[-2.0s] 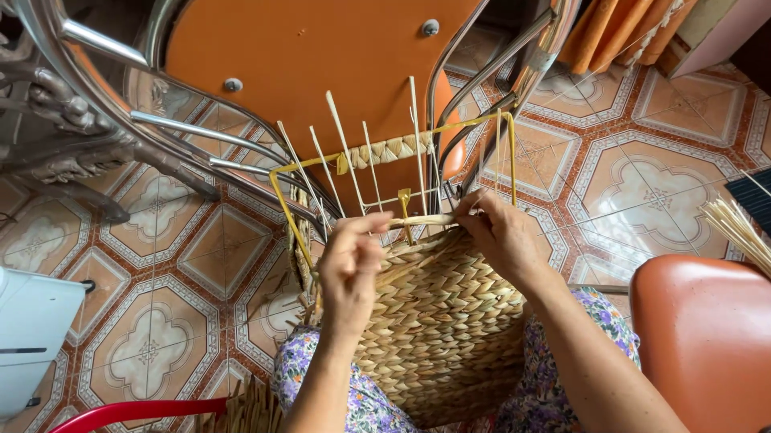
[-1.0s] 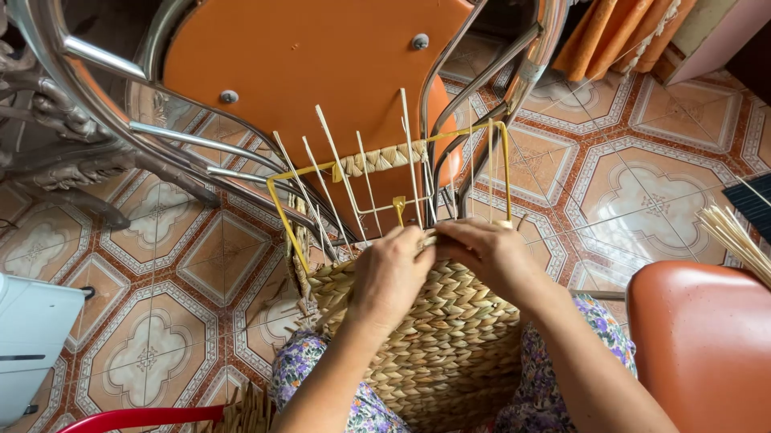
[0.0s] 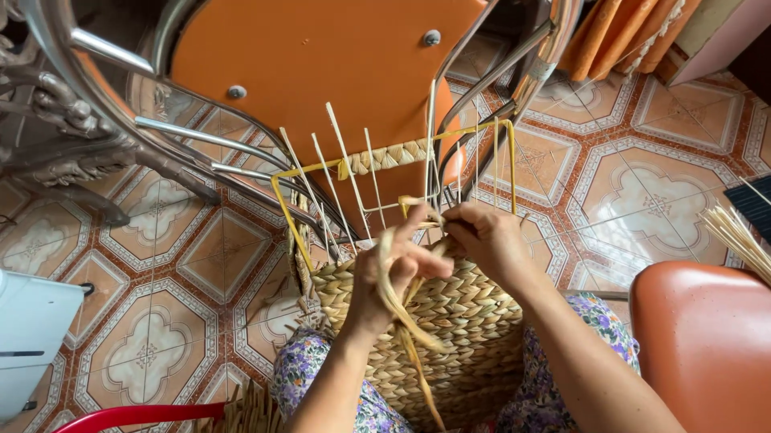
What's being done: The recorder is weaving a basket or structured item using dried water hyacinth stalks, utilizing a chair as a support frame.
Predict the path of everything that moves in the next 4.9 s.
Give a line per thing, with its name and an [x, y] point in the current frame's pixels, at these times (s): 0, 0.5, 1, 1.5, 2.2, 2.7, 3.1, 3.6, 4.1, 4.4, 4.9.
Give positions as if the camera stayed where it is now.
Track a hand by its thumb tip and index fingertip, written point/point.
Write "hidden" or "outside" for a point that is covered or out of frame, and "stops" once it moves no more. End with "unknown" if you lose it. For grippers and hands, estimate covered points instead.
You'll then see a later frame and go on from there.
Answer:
woven panel on yellow wire frame: [431, 301] [428, 298] [426, 298] [428, 301] [425, 297] [422, 301] [412, 305] [410, 302] [416, 303] [416, 302] [419, 296]
dried water hyacinth stalk: [392, 295] [316, 292] [409, 252] [379, 232] [382, 254] [346, 269] [348, 239] [358, 279] [423, 276] [416, 267] [479, 246]
left hand: [421, 255]/[432, 254] [409, 250]/[404, 240] [404, 262]/[407, 261] [431, 224]/[433, 219] [379, 253]/[375, 258] [401, 263]/[391, 259] [352, 280]/[361, 289] [340, 268]/[385, 251] [402, 234]/[397, 231] [400, 232]/[395, 228] [381, 249]/[370, 248]
right hand: [448, 227]/[443, 225] [448, 230]/[446, 222] [454, 239]/[444, 224] [447, 228]/[445, 222] [428, 235]/[428, 223] [434, 251]/[427, 233] [420, 243]/[421, 232] [422, 235]/[424, 228] [422, 265]/[414, 232] [416, 263]/[408, 231] [478, 231]/[466, 218]

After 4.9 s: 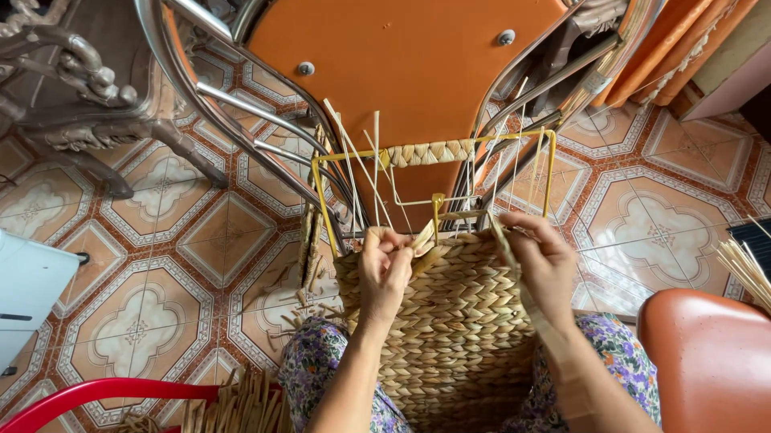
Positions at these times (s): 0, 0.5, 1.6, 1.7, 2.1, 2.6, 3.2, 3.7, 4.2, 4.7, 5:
woven panel on yellow wire frame: [443, 296] [451, 293] [457, 300] [459, 297] [444, 306] [435, 289] stops
dried water hyacinth stalk: [508, 253] [515, 230] [336, 327] [338, 317] [353, 277] [369, 228] [402, 251] [382, 231] [348, 240] [355, 240] [328, 219]
left hand: [410, 246]/[399, 243] [408, 248]/[409, 243] [444, 296]/[424, 269] [436, 274]/[425, 253] [408, 265]/[407, 260] [415, 239]/[417, 237] [422, 225]/[420, 217] [391, 248]/[369, 205] [412, 268]/[394, 244] [371, 261]/[362, 252] [396, 229]/[402, 227]
right hand: [508, 238]/[498, 224] [572, 210]/[564, 200] [548, 200]/[532, 199] [551, 201]/[536, 200] [451, 248]/[442, 221] [436, 234]/[435, 225] [441, 227]/[440, 224] [425, 231]/[423, 226] [428, 229]/[427, 217] [408, 243]/[409, 232] [416, 233]/[413, 222]

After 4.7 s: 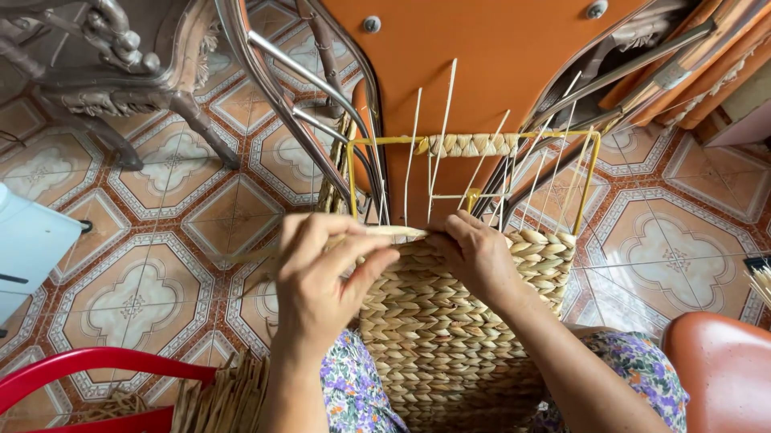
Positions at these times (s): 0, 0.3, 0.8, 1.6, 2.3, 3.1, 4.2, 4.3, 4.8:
woven panel on yellow wire frame: [458, 289] [455, 291] [456, 290] [460, 291] [462, 287] [431, 273] [442, 283] [452, 290] [465, 282]
dried water hyacinth stalk: [379, 231] [349, 206] [209, 220] [377, 251] [415, 256] [368, 253] [374, 263] [376, 272] [420, 242]
long dried water hyacinth stalk: hidden hidden hidden hidden hidden hidden [158, 342] [112, 340] [310, 316]
left hand: [400, 254]/[391, 244] [420, 226]/[425, 224] [397, 241]/[388, 201] [365, 243]/[385, 251] [420, 261]/[423, 250] [216, 315]/[210, 307] [152, 359]/[160, 349] [124, 337]/[125, 322] [409, 251]/[405, 241]
right hand: [431, 241]/[434, 230] [440, 232]/[439, 219] [427, 234]/[426, 229] [417, 247]/[419, 236] [417, 236]/[418, 233] [425, 230]/[417, 213] [430, 238]/[421, 230] [430, 243]/[424, 230] [441, 253]/[441, 246]

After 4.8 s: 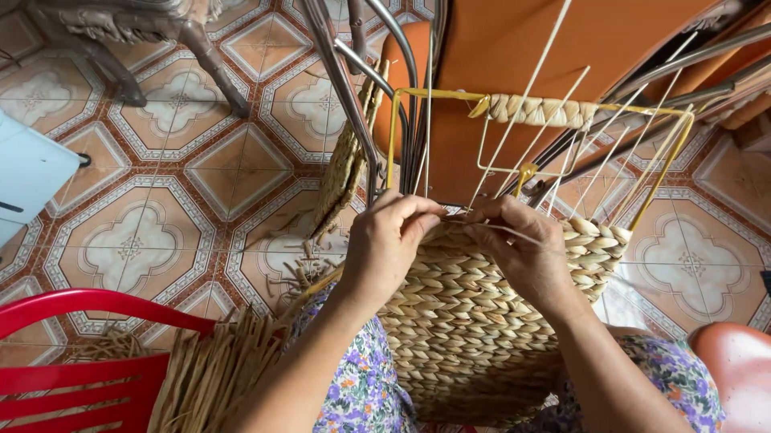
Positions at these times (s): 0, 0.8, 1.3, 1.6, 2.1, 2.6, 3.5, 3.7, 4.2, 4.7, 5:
dried water hyacinth stalk: [452, 216] [430, 219] [416, 221] [375, 250] [389, 250] [403, 249] [397, 229] [401, 211] [412, 169] [395, 220] [386, 249]
long dried water hyacinth stalk: [325, 283] [318, 274] [393, 224] [332, 193] [373, 191] [271, 209] [272, 277] [292, 266] [342, 239] [390, 214] [375, 217]
left hand: [439, 225]/[435, 214] [441, 241]/[434, 220] [405, 232]/[404, 226] [358, 199]/[382, 213] [438, 195]/[435, 191] [368, 195]/[381, 171] [385, 231]/[380, 221] [406, 241]/[398, 220] [422, 202]/[425, 204] [402, 225]/[390, 186] [370, 222]/[359, 219]
right hand: [472, 231]/[474, 223] [460, 203]/[467, 202] [468, 212]/[468, 208] [434, 211]/[437, 204] [448, 198]/[451, 199] [437, 196]/[436, 194] [425, 228]/[420, 202] [417, 225]/[419, 211] [439, 211]/[436, 198] [417, 212]/[413, 211] [417, 202]/[419, 202]

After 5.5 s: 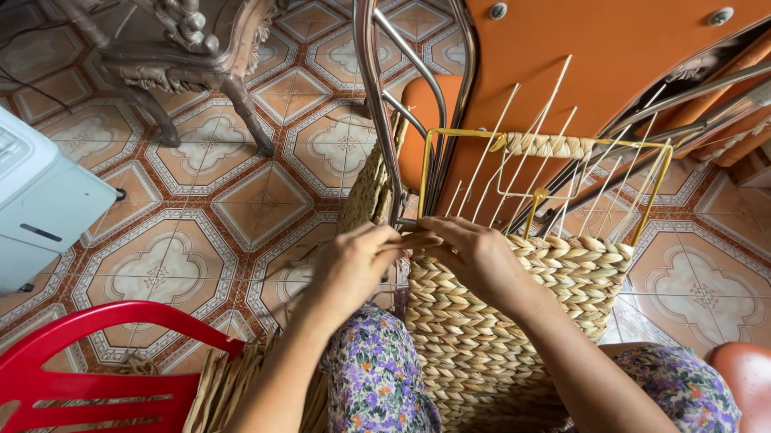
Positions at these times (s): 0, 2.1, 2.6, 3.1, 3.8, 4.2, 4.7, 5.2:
woven panel on yellow wire frame: [512, 281] [514, 284] [514, 284] [514, 284] [514, 284] [514, 284] [514, 284] [529, 281]
dried water hyacinth stalk: [410, 241] [407, 267] [407, 267] [407, 267] [407, 267] [407, 267] [407, 267] [466, 259]
long dried water hyacinth stalk: [392, 247] [362, 215] [362, 215] [362, 215] [362, 215] [362, 215] [338, 244] [417, 350]
dark metal scissors: hidden hidden hidden [713, 338] [456, 250] hidden hidden hidden
left hand: [400, 249]/[396, 247] [399, 234]/[399, 232] [383, 229]/[383, 223] [375, 226]/[376, 220] [361, 226]/[360, 219] [394, 234]/[393, 259] [381, 230]/[386, 228] [456, 279]/[445, 259]

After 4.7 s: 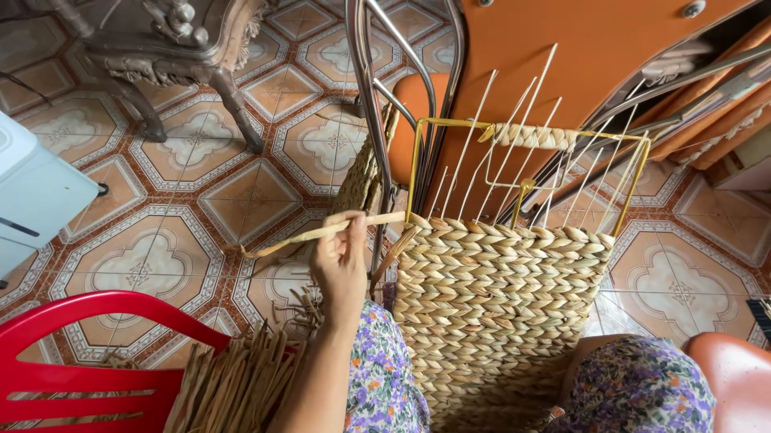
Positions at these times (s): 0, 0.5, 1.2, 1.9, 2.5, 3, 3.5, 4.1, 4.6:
dried water hyacinth stalk: [390, 255] [444, 244] [532, 186] [486, 201] [454, 212] [484, 220] [445, 202] hidden hidden
long dried water hyacinth stalk: [319, 232] [397, 333] [358, 210] [501, 253] [493, 259] [438, 294] [418, 313] [441, 300] [539, 256]
left hand: [363, 220]/[368, 218] [435, 265]/[425, 247] [398, 227]/[392, 222] [399, 220]/[415, 208] [409, 224]/[401, 201] [411, 212]/[413, 208] [419, 206]/[419, 205] [416, 195]/[421, 200] [428, 211]/[427, 207]
right hand: [690, 329]/[705, 295] [439, 237]/[428, 207] [441, 210]/[433, 207] [430, 200]/[436, 172] [486, 233]/[479, 211] [467, 342]/[446, 358] [416, 247]/[412, 230] [463, 239]/[452, 221] [470, 210]/[461, 180]

